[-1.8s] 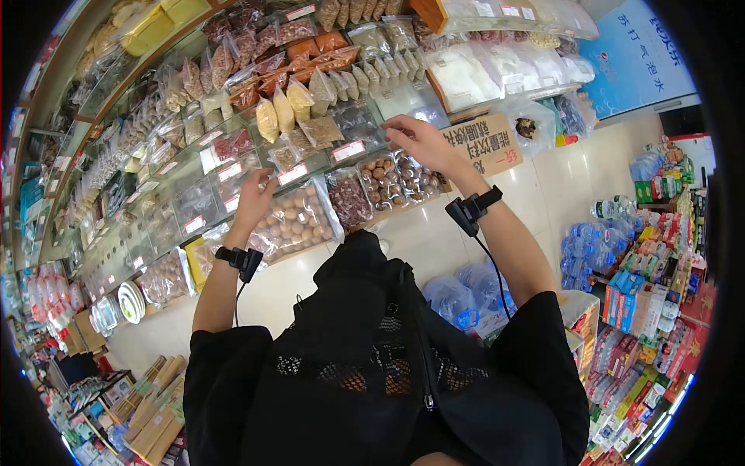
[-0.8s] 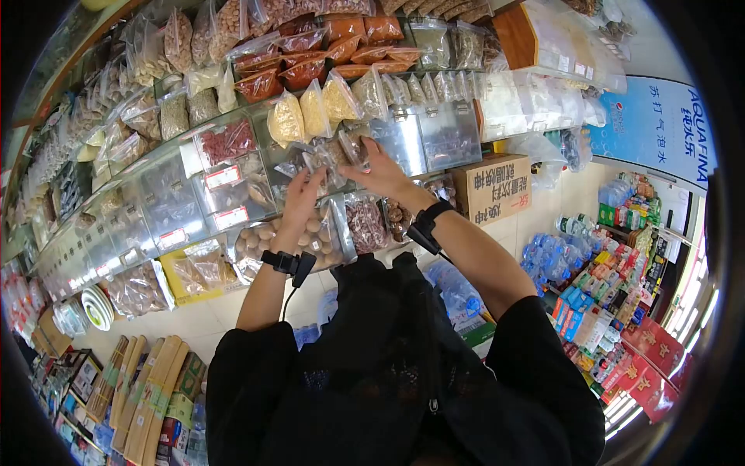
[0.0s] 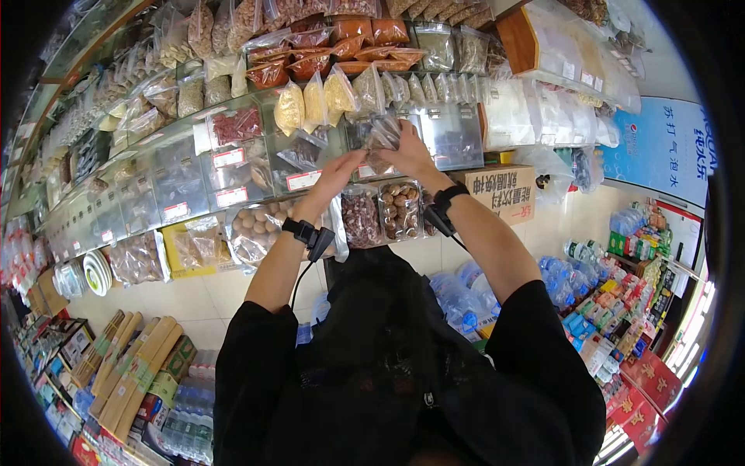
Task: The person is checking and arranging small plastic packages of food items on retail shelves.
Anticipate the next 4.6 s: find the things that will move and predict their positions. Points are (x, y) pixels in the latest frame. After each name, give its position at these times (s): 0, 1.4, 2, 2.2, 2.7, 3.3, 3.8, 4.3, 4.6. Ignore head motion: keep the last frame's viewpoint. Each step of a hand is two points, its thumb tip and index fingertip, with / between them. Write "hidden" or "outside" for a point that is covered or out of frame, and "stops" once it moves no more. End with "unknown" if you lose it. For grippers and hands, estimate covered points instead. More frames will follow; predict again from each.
clear bags of brown grains: (375, 137) (470, 129) (425, 25) (423, 21) (418, 31) (376, 2) outside outside outside
clear bag of reddish peanuts: (354, 2) (354, 2) (354, 2) (354, 2) outside outside stops
left hand: (360, 152)/(360, 150) (456, 135)/(452, 111) outside/(396, 10) outside/(366, 7) outside outside outside (372, 9)/outside outside
right hand: (381, 152)/(406, 123) (521, 144)/(502, 143) (465, 22)/(463, 36) (453, 20)/(457, 30) (444, 18)/(451, 26) outside outside outside outside

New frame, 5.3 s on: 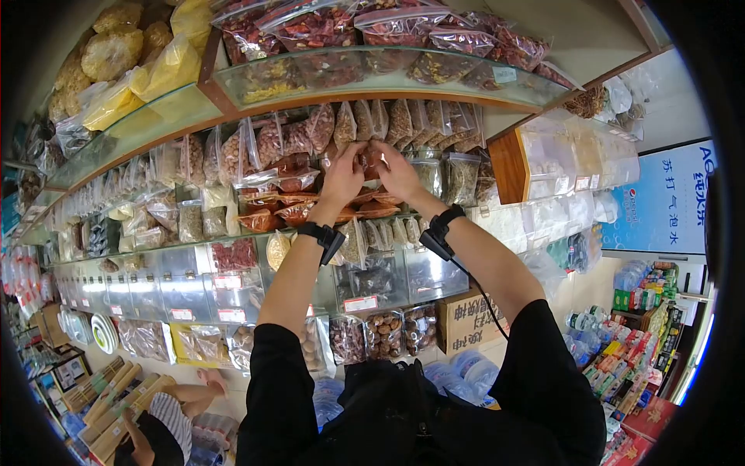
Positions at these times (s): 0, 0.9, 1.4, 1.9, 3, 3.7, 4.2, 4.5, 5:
left hand: (358, 159)/(363, 141) (411, 298)/(409, 282) (343, 425)/(348, 409) (240, 454)/(236, 443) (237, 226)/(237, 211) (234, 196)/(217, 184) (244, 169)/(226, 171) (246, 168)/(227, 170) (252, 165)/(219, 147)
right hand: (375, 157)/(374, 139) (473, 315)/(466, 306) (424, 422)/(416, 409) (394, 444)/(390, 435) (298, 189)/(296, 178) (287, 146)/(303, 146) (280, 158)/(300, 135) (288, 166)/(311, 140) (277, 154)/(315, 136)

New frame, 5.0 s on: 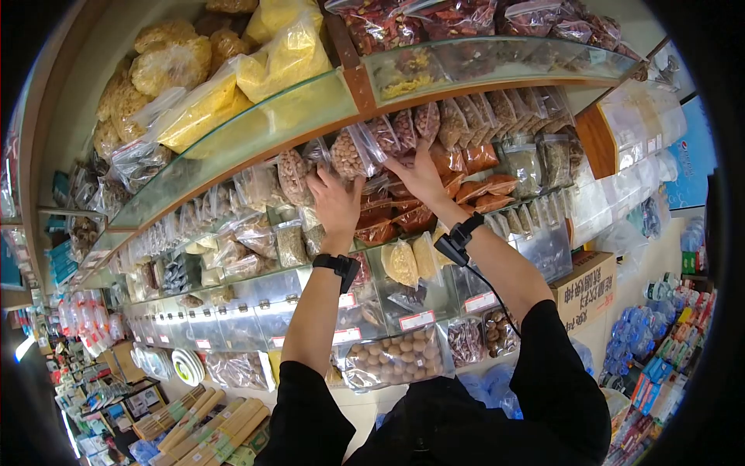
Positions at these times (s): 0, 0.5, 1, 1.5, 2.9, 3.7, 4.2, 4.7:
left hand: (359, 174)/(319, 159) (355, 170)/(328, 156) (349, 175)/(324, 161) (343, 179)/(321, 168) (353, 183)/(328, 167) (363, 201)/(339, 177) (359, 200)/(344, 178) (317, 235)/(311, 221)
right hand: (384, 159)/(414, 136) (383, 153)/(415, 130) (403, 165)/(426, 143) (377, 159)/(386, 160) (353, 154)/(369, 141) (425, 169)/(436, 149) (423, 162)/(442, 139) (321, 183)/(334, 187)

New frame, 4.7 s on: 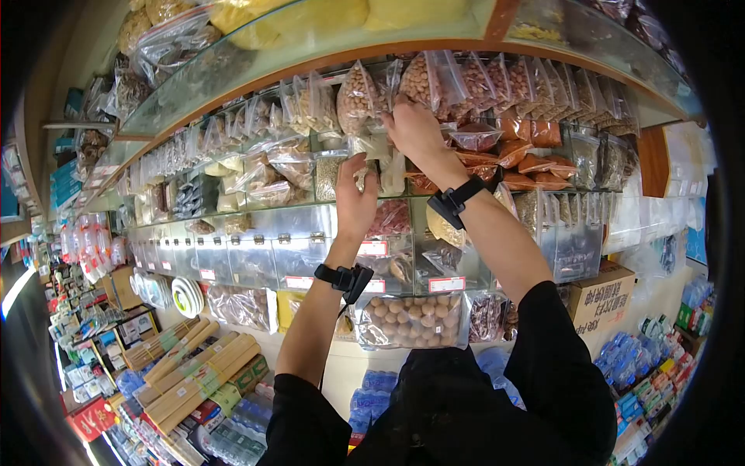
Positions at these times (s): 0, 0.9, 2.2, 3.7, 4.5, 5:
left hand: (370, 170)/(364, 153) (387, 140)/(380, 125) (379, 143)/(340, 109) (276, 431)/(267, 421) (238, 392)/(230, 382) (239, 347)/(236, 334)
right hand: (385, 114)/(398, 122) (376, 110)/(383, 91) (370, 105)/(362, 89) (416, 398)/(418, 385) (360, 373)/(357, 360) (348, 317)/(343, 304)

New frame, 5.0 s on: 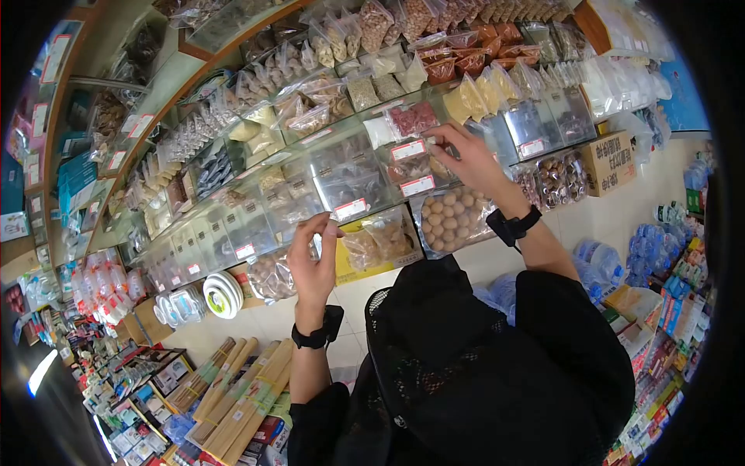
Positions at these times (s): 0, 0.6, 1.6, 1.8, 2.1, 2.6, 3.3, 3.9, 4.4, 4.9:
small packet of pale powder: (412, 76) (415, 73) (378, 188) (371, 195) (371, 210) (363, 223) (358, 203) (355, 189) (358, 186) (364, 187)
small packet of pale powder: hidden hidden hidden hidden (405, 80) (405, 80) (405, 148) (371, 181) stops
left hand: (331, 223)/(324, 211) (335, 219)/(332, 207) (368, 187)/(364, 186) (362, 195)/(359, 194) (362, 215)/(359, 211) (354, 226)/(351, 222) (351, 198)/(347, 199) (352, 196)/(352, 197) (359, 192)/(354, 189) (367, 184)/(357, 190)
right hand: (434, 146)/(426, 133) (416, 88)/(418, 74) (391, 184)/(383, 178) (396, 97)/(398, 94) (414, 83)/(410, 79) (418, 80)/(413, 76) (413, 143)/(421, 134) (366, 192)/(375, 187) (367, 195)/(371, 188) (381, 186)/(377, 180)

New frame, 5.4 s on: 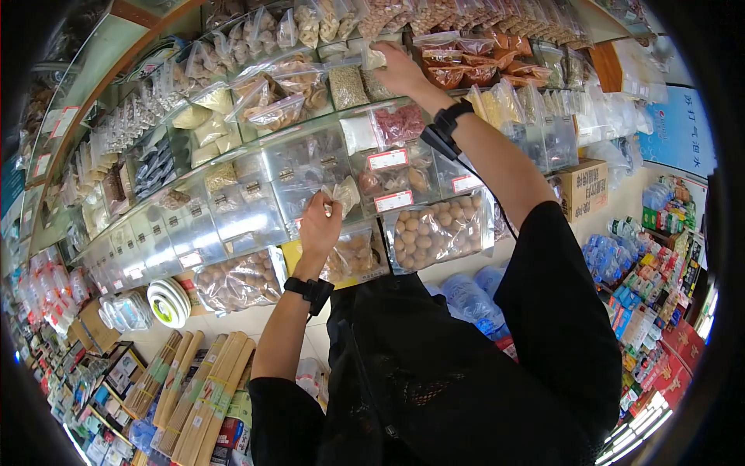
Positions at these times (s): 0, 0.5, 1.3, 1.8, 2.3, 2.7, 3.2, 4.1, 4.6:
small packet of pale powder: (341, 196) (334, 171) (342, 185) (348, 170) (360, 171) (364, 165) (361, 165) (354, 166) hidden
small packet of pale powder: (349, 192) (346, 168) (351, 183) (359, 168) (373, 169) (374, 168) (380, 163) (369, 166) hidden
small packet of pale powder: (374, 58) (382, 71) (362, 177) (373, 164) (385, 167) (387, 167) (387, 167) (387, 167) hidden
small packet of pale powder: hidden hidden (402, 69) (402, 69) (402, 69) (402, 69) (399, 65) (410, 73) (423, 101)
left hand: (336, 199)/(329, 200) (330, 172)/(327, 175) (337, 185)/(328, 185) (353, 166)/(346, 166) (364, 184)/(359, 167) (365, 156)/(365, 143) (372, 161)/(375, 150) (356, 160)/(356, 146) (397, 178)/(388, 163)
right hand: (373, 67)/(372, 43) (382, 67)/(392, 57) (368, 193)/(366, 165) (380, 176)/(381, 152) (391, 185)/(392, 156) (414, 109)/(406, 93) (408, 57)/(404, 48) (431, 68)/(439, 66) (425, 177)/(433, 169)

